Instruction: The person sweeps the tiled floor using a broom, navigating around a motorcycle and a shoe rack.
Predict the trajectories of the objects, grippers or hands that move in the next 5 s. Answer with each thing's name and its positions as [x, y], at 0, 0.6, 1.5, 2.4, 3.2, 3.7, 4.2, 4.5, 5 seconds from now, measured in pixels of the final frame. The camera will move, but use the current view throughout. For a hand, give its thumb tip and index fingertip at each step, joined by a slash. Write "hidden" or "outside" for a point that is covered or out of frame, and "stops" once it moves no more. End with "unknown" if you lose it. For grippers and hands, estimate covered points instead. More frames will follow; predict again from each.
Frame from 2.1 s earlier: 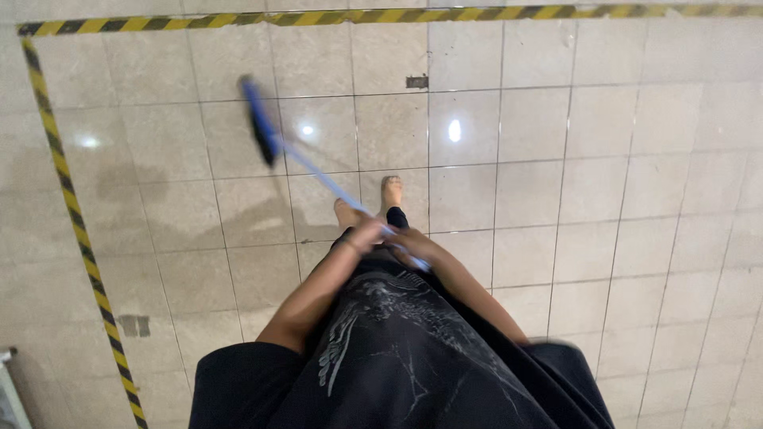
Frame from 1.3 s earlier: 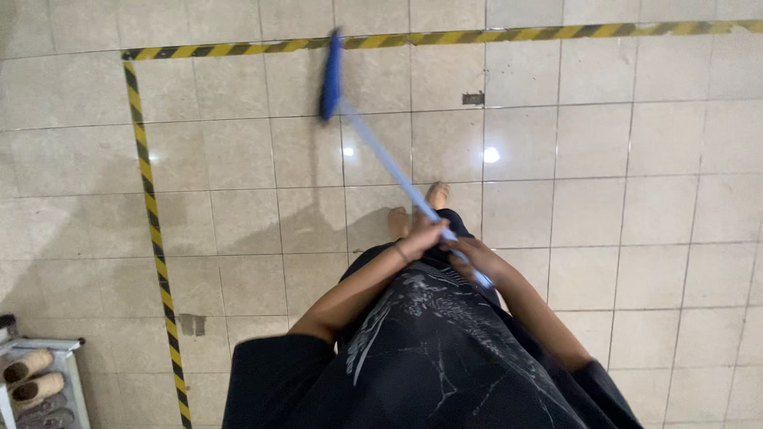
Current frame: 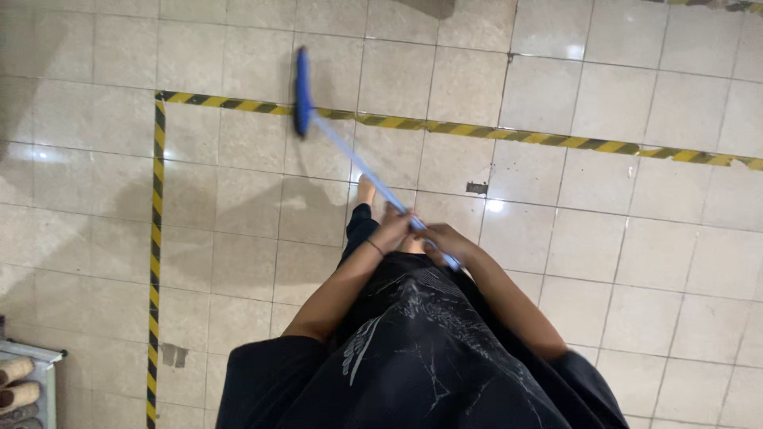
blue broom with black bristles: [358, 161] [283, 74] [436, 114] [557, 206] [585, 171] outside [624, 100] outside [606, 7]
left hand: [414, 208]/[406, 202] [324, 101]/[325, 106] [429, 197]/[430, 182] [509, 258]/[517, 250] [540, 211]/[541, 209] [540, 79]/[530, 68] [572, 140]/[573, 142] [576, 72]/[569, 64] [605, 84]/[592, 78]
right hand: [418, 234]/[414, 241] [324, 113]/[324, 125] [418, 201]/[411, 205] [492, 261]/[492, 267] [535, 207]/[529, 207] [556, 71]/[546, 71] [567, 120]/[560, 125] [589, 61]/[581, 62] [613, 72]/[604, 78]

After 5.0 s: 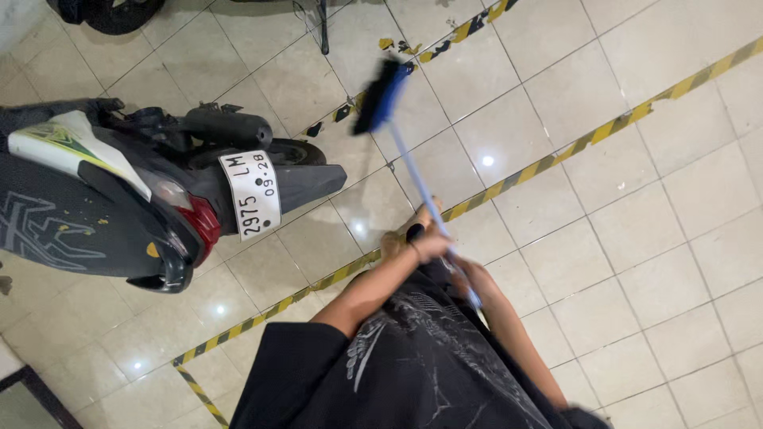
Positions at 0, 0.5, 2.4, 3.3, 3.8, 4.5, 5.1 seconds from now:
blue broom with black bristles: [417, 182] [408, 161] [341, 132] [448, 87] [492, 136] [576, 143] [621, 98]
left hand: [462, 241]/[451, 224] [454, 218]/[425, 192] [403, 199]/[398, 191] [461, 147]/[457, 138] [479, 221]/[481, 200] [537, 194]/[538, 195] [578, 149]/[579, 148]
right hand: [455, 257]/[451, 269] [457, 234]/[452, 246] [396, 213]/[388, 208] [464, 157]/[452, 160] [487, 237]/[476, 241] [514, 212]/[513, 216] [566, 158]/[553, 167]

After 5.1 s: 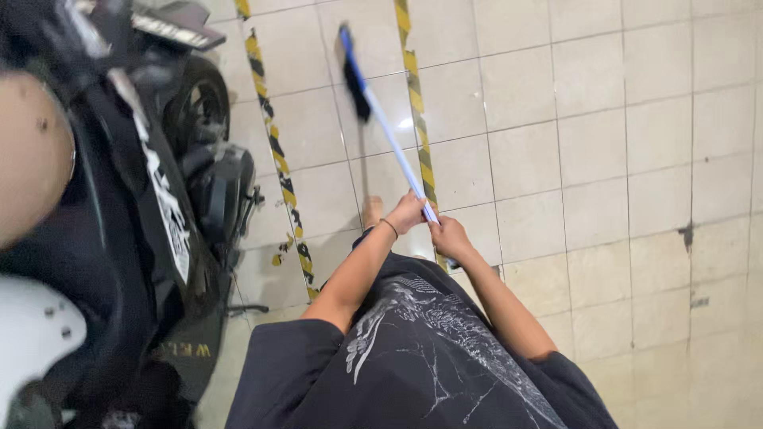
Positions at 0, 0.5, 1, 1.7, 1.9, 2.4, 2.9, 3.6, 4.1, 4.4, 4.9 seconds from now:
blue broom with black bristles: [397, 153] [481, 261] [460, 175] [478, 330] [484, 221] [568, 213] [535, 160] [544, 292] [544, 121] [569, 194] [584, 98]
left hand: [427, 199]/[427, 191] [489, 336]/[489, 348] [442, 237]/[441, 241] [467, 387]/[464, 388] [464, 273]/[462, 269] [521, 271]/[516, 277] [499, 226]/[499, 224] [508, 327]/[501, 332] [507, 183]/[500, 192] [521, 248]/[520, 252] [550, 152]/[549, 152]
right hand: [431, 224]/[435, 233] [489, 371]/[483, 379] [454, 247]/[444, 260] [472, 401]/[460, 409] [472, 288]/[464, 302] [504, 283]/[498, 291] [506, 229]/[499, 230] [489, 325]/[481, 331] [506, 198]/[500, 203] [526, 254]/[521, 257] [558, 152]/[552, 165]

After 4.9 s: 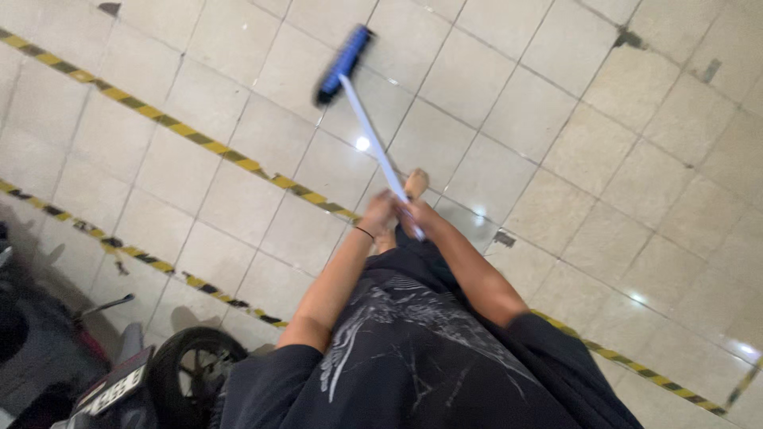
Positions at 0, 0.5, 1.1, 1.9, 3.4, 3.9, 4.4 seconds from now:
blue broom with black bristles: [373, 141] [505, 123] [392, 42] outside outside outside outside
left hand: [398, 193]/[401, 188] [508, 198]/[509, 202] [426, 103]/[433, 110] [434, 51]/[437, 58] outside outside outside
right hand: [397, 200]/[404, 213] [493, 226]/[494, 236] [433, 117]/[431, 130] [436, 52]/[431, 68] outside outside outside

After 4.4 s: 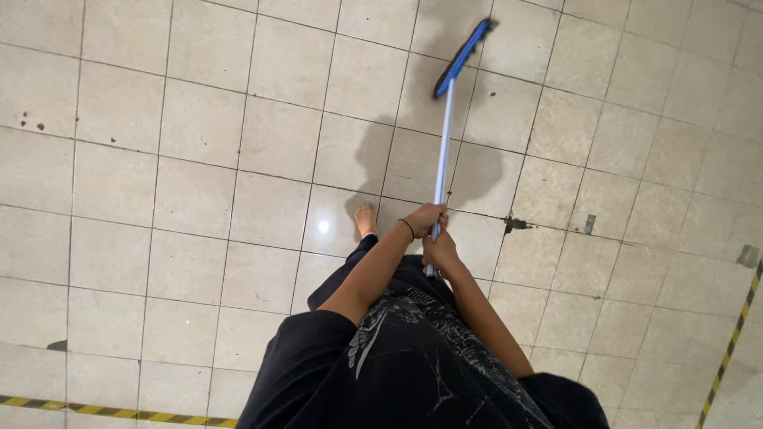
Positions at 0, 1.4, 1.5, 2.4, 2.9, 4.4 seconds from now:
blue broom with black bristles: [445, 153] [421, 110] [401, 97] [460, 93] [503, 49] outside
left hand: [449, 206]/[445, 215] [466, 156]/[472, 169] [452, 139]/[459, 152] [494, 153]/[491, 165] [520, 114]/[520, 127] outside
right hand: [425, 239]/[428, 243] [474, 182]/[469, 179] [466, 163]/[460, 162] [508, 168]/[503, 172] [525, 137]/[524, 136] outside

